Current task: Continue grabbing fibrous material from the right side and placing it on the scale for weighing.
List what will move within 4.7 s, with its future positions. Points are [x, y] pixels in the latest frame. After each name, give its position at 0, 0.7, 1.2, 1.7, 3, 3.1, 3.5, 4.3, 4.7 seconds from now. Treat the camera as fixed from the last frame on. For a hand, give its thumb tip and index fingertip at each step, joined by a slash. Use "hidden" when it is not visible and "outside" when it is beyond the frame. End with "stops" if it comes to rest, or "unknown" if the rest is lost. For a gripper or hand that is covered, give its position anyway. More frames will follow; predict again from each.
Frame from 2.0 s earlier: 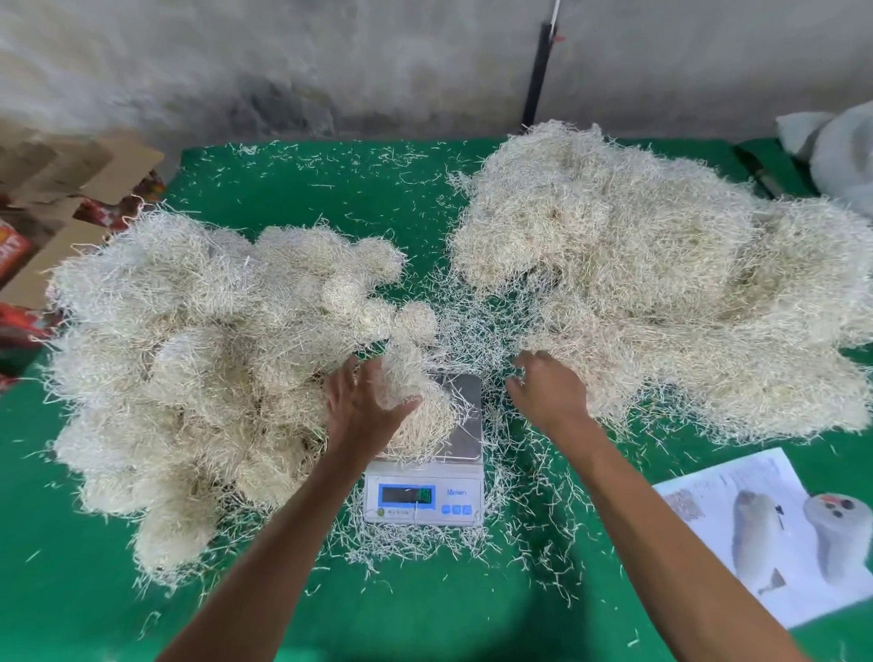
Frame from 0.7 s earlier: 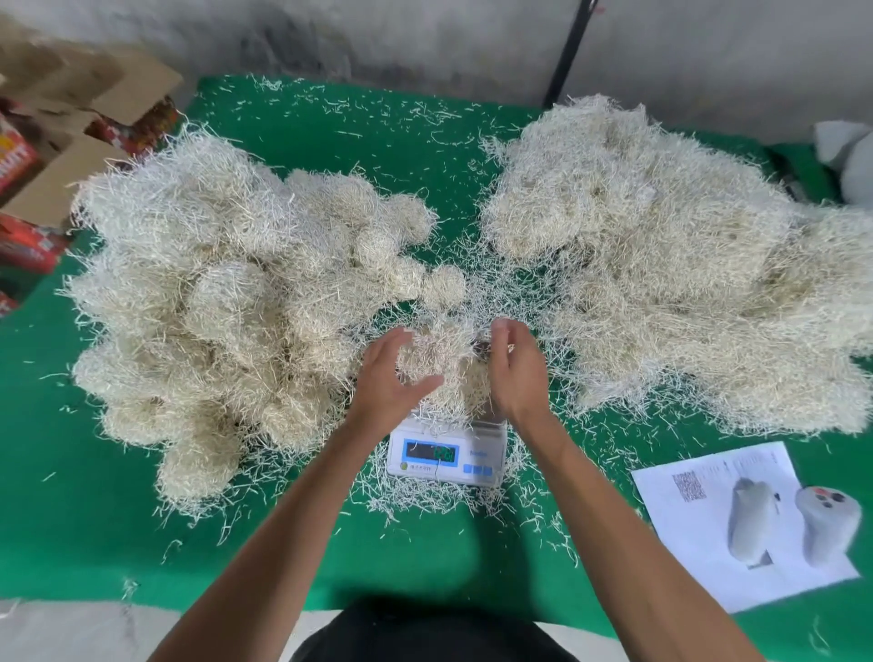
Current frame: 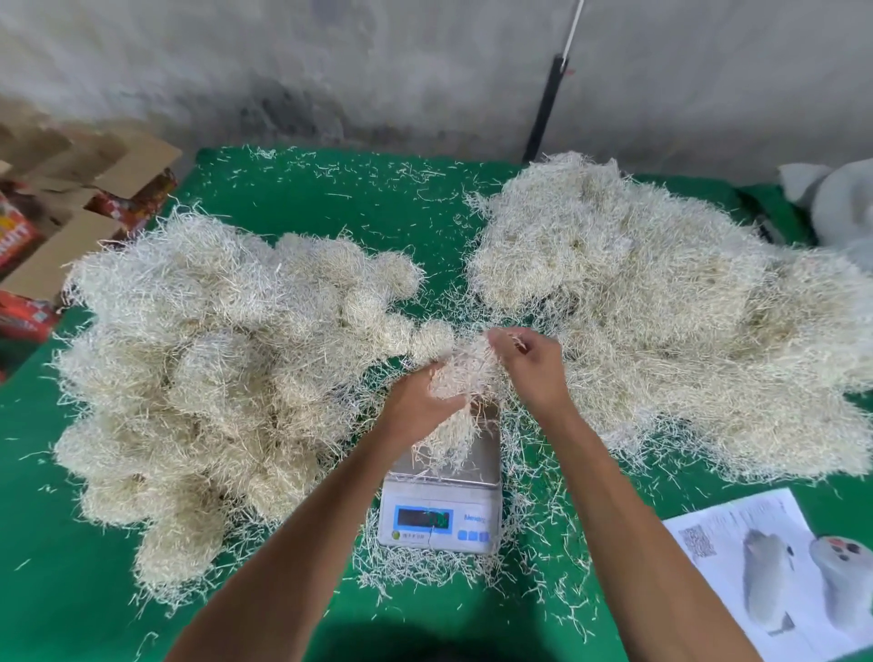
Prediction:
clump of pale shredded fibers: [457, 393] [446, 388] [449, 388] [441, 401] [457, 382] [457, 382] [462, 390] [451, 404] [453, 410]
left hand: [473, 398]/[443, 359] [446, 380]/[403, 367] [446, 382]/[418, 357] [430, 398]/[410, 370] [459, 364]/[449, 383] [452, 372]/[446, 378] [467, 364]/[460, 365] [462, 373]/[455, 365] [469, 365]/[457, 350]
right hand: [491, 333]/[485, 340] [518, 325]/[510, 340] [488, 345]/[485, 349] [515, 333]/[517, 343] [477, 318]/[498, 326] [474, 330]/[486, 345] [484, 326]/[510, 363] [544, 277]/[546, 302] [517, 253]/[510, 264]

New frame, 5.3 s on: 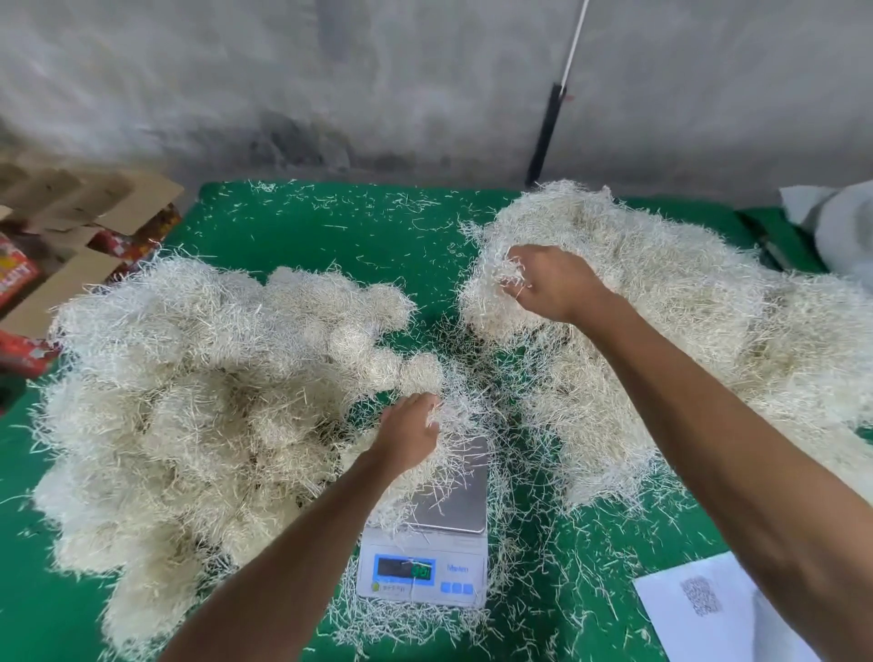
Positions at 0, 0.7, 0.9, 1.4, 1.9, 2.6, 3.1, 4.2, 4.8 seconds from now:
clump of pale shredded fibers: [434, 448] [433, 456] [438, 475] [421, 477] [421, 477] [430, 438] [390, 410] [401, 473] [401, 473]
left hand: [438, 421]/[434, 392] [422, 458]/[417, 422] [435, 467]/[441, 424] [394, 463]/[383, 444] [376, 446]/[359, 421] [407, 413]/[415, 429] [373, 391]/[413, 391] [350, 460]/[353, 476] [349, 457]/[346, 472]
right hand: [500, 283]/[508, 251] [531, 363]/[545, 363] [457, 422]/[473, 412] [493, 437]/[499, 453] [500, 445]/[507, 448] [444, 388]/[491, 394] [389, 377]/[381, 367] [447, 444]/[458, 430] [445, 444]/[447, 450]

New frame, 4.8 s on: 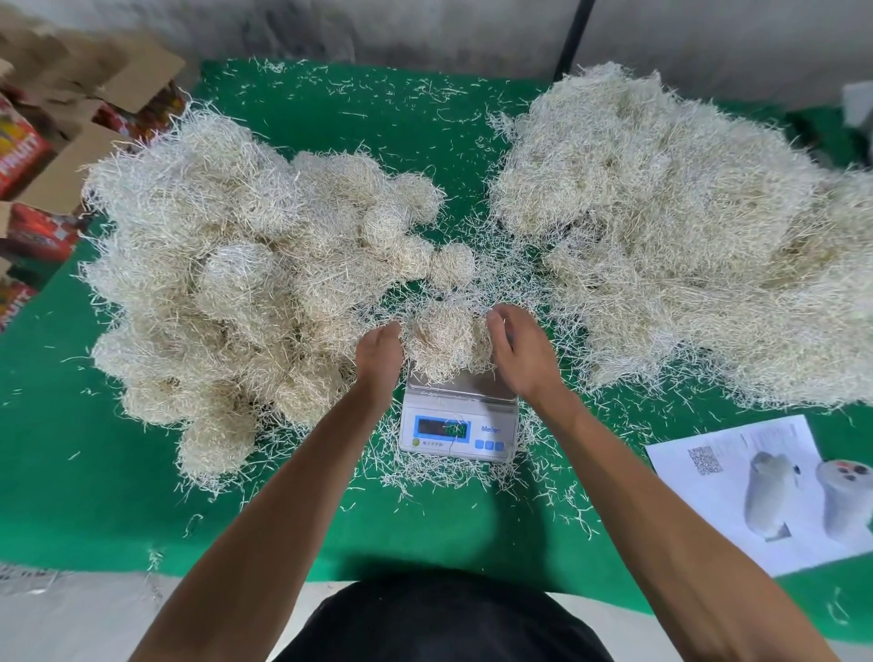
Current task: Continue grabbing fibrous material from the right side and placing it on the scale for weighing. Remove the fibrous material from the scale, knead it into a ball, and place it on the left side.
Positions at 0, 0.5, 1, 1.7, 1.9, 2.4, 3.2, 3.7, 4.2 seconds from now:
clump of pale shredded fibers: [445, 340] [424, 354] [361, 270] [366, 217] [377, 211] [353, 214] [371, 203] stops
left hand: [395, 326]/[395, 337] [413, 277]/[410, 294] [362, 274]/[418, 283] [358, 209]/[392, 213] [357, 201]/[393, 206] [338, 211]/[368, 216] [453, 247]/[465, 249] [591, 260]/[593, 260] [582, 249]/[557, 245]
right hand: [491, 311]/[490, 322] [433, 313]/[421, 318] [358, 275]/[352, 249] [364, 212]/[366, 210] [365, 177]/[368, 177] [341, 198]/[355, 187] [490, 238]/[475, 257] [627, 286]/[627, 288] [597, 272]/[619, 253]

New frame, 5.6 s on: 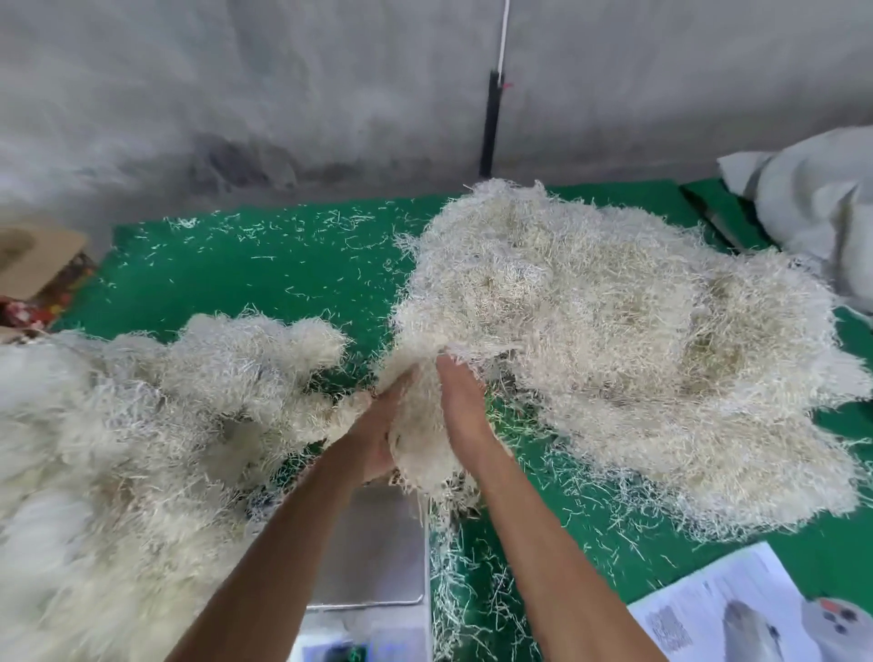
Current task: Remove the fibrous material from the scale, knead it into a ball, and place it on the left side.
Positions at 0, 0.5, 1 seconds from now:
clump of pale shredded fibers: [423, 416] [302, 483] [281, 478]
left hand: [427, 379]/[428, 396] [259, 456]/[293, 462] [246, 470]/[277, 466]
right hand: [441, 350]/[451, 356] [365, 405]/[346, 418] [283, 502]/[266, 518]

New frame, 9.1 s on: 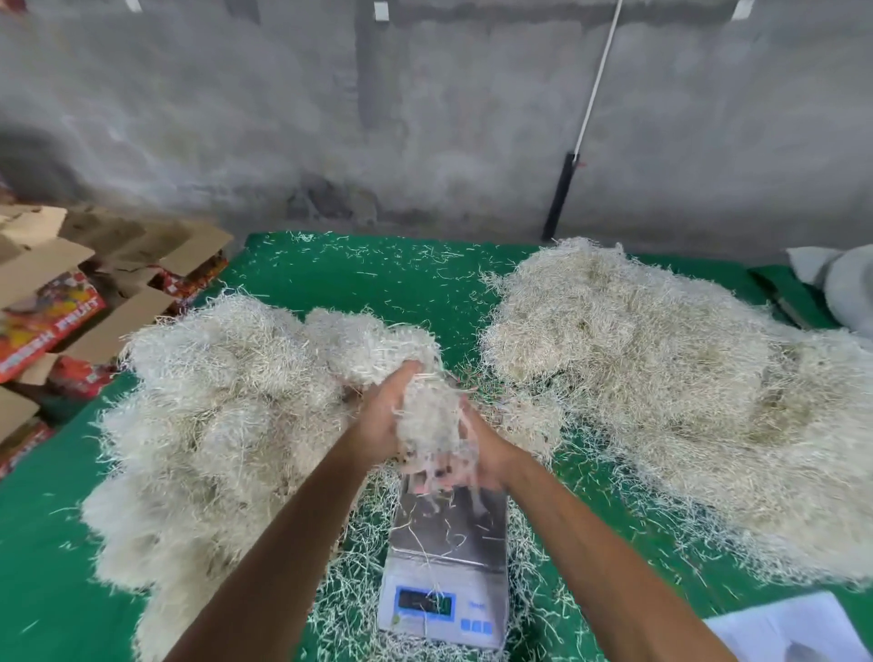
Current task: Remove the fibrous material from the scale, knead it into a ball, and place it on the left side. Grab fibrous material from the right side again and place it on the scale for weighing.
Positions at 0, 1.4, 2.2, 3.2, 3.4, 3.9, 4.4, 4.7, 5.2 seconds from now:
clump of pale shredded fibers: [428, 410] [447, 499] [447, 499] [406, 383] [411, 370] [365, 347] [380, 359] [421, 365] [392, 362]
left hand: [418, 382]/[424, 405] [414, 491]/[408, 477] [406, 485]/[395, 477] [391, 368]/[396, 386] [400, 354]/[387, 379] [376, 370]/[332, 373] [375, 369]/[349, 382] [408, 360]/[396, 385] [395, 363]/[364, 390]
right hand: [451, 385]/[410, 416] [491, 468]/[500, 460] [487, 477]/[490, 475] [469, 406]/[468, 400] [482, 383]/[483, 375] [551, 380]/[557, 381] [554, 377]/[572, 372] [452, 390]/[452, 392] [524, 380]/[521, 382]

